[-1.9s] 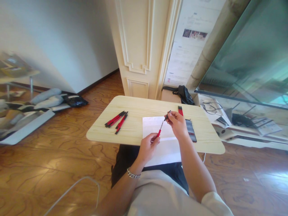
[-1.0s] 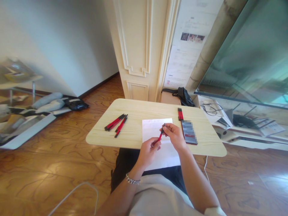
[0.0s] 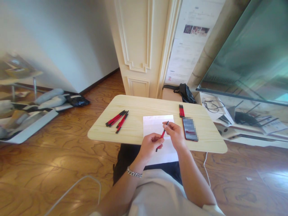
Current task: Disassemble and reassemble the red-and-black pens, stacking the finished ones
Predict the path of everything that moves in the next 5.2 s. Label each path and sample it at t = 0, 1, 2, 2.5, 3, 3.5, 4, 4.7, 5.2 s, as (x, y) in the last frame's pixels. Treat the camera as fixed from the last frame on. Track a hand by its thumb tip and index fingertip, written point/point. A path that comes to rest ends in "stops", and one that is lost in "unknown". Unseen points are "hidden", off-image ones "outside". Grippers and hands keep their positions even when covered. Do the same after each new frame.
red-and-black pen: (162, 136) (162, 135) (162, 136) (154, 125) (176, 125) (176, 126) (178, 125) (171, 115) (172, 118)
left hand: (164, 140)/(163, 139) (164, 139)/(164, 140) (164, 139)/(163, 140) (160, 128)/(159, 127) (158, 132)/(159, 129) (151, 130)/(152, 129) (157, 127)/(158, 124) (161, 127)/(162, 123) (161, 127)/(162, 123)
right hand: (165, 126)/(165, 127) (168, 124)/(164, 124) (166, 124)/(163, 126) (165, 132)/(165, 130) (186, 116)/(183, 117) (185, 115)/(181, 119) (185, 114)/(182, 117) (176, 109)/(169, 114) (165, 118)/(165, 119)

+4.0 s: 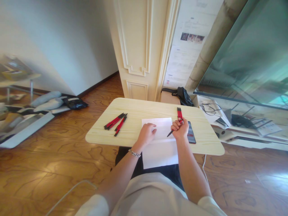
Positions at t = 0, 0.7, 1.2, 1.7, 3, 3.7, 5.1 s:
red-and-black pen: (176, 128) (169, 118) (170, 120) (170, 121) (178, 125) (167, 128) (182, 114)
left hand: (156, 129)/(157, 127) (160, 130)/(160, 125) (160, 130)/(161, 126) (160, 130)/(161, 126) (160, 132)/(161, 129) (163, 127)/(165, 129) (160, 130)/(159, 129)
right hand: (183, 117)/(180, 120) (174, 112)/(168, 117) (164, 121)/(163, 122) (163, 121)/(162, 122) (189, 117)/(181, 124) (179, 131)/(176, 131) (183, 114)/(185, 116)

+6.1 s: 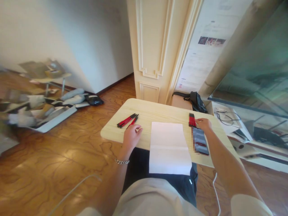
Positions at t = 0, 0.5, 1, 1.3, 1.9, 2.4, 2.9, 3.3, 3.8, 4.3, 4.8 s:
red-and-black pen: (134, 122) (130, 126) (153, 129) (167, 138) (168, 137) (166, 137) (169, 138) (169, 140) (170, 139) (170, 145) (169, 147)
left hand: (142, 129)/(141, 127) (131, 129)/(130, 130) (151, 134)/(149, 136) (165, 141)/(163, 142) (169, 140)/(167, 142) (157, 136)/(157, 137) (158, 137)/(158, 139) (168, 136)/(170, 141) (173, 139)/(172, 143) (172, 140)/(173, 144) (172, 141)/(174, 145)
right hand: (195, 120)/(197, 121) (184, 127)/(184, 127) (178, 136)/(176, 136) (177, 144)/(176, 142) (174, 145)/(173, 141) (174, 133)/(173, 133) (167, 130)/(170, 132) (172, 131)/(167, 133) (174, 129)/(170, 133) stops

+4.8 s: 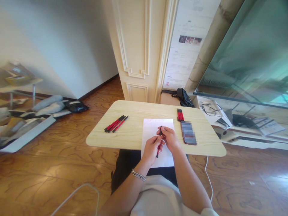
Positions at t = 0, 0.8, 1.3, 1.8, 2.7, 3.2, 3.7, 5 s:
red-and-black pen: (159, 143) (159, 142) (159, 143) (156, 146) (155, 147) (153, 148) (156, 149) (158, 146)
black pen grip tip: hidden hidden hidden (163, 122) (154, 130) stops
left hand: (161, 137)/(163, 141) (161, 137)/(163, 139) (162, 137)/(162, 137) (160, 139)/(161, 138) (156, 139)/(157, 138) (155, 140)/(156, 139) (158, 140)/(160, 139) (160, 137)/(157, 139)
right hand: (163, 127)/(159, 129) (162, 129)/(160, 128) (162, 130)/(159, 129) (164, 121)/(163, 120) (157, 130)/(156, 134) (157, 129)/(159, 132) (159, 133)/(158, 135) (161, 136)/(156, 137)

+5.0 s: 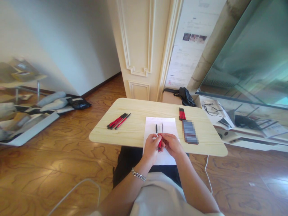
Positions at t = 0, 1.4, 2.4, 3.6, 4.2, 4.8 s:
red-and-black pen: (160, 144) (162, 140) (168, 129) (169, 129) (163, 127) (158, 131)
left hand: (162, 135)/(159, 137) (163, 135)/(163, 134) (146, 131)/(146, 130) (147, 131)/(147, 131) (163, 133)/(163, 130) (160, 133)/(160, 131)
right hand: (163, 134)/(158, 135) (164, 140)/(163, 139) (176, 128)/(175, 131) (168, 125)/(170, 128) (164, 125)/(163, 126) (166, 128)/(165, 128)

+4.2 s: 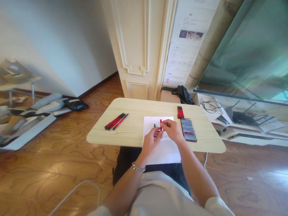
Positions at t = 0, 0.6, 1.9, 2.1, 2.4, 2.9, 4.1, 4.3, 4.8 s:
red-and-black pen: (161, 126) (156, 130) (158, 135) (156, 135) (156, 134) (156, 135) stops
thin pen ink refill: (161, 128) (161, 128) (161, 128) (161, 128) (161, 125) (166, 121) (161, 130) stops
left hand: (162, 133)/(161, 129) (158, 133)/(159, 131) (161, 137)/(161, 135) (160, 137)/(160, 134) (159, 136)/(159, 133) (159, 136)/(160, 134) (161, 138)/(162, 137) stops
right hand: (162, 124)/(161, 125) (164, 128)/(164, 128) (165, 128)/(161, 125) (163, 125)/(163, 126) (161, 124)/(163, 125) (168, 116)/(167, 114) (162, 128)/(161, 128) stops

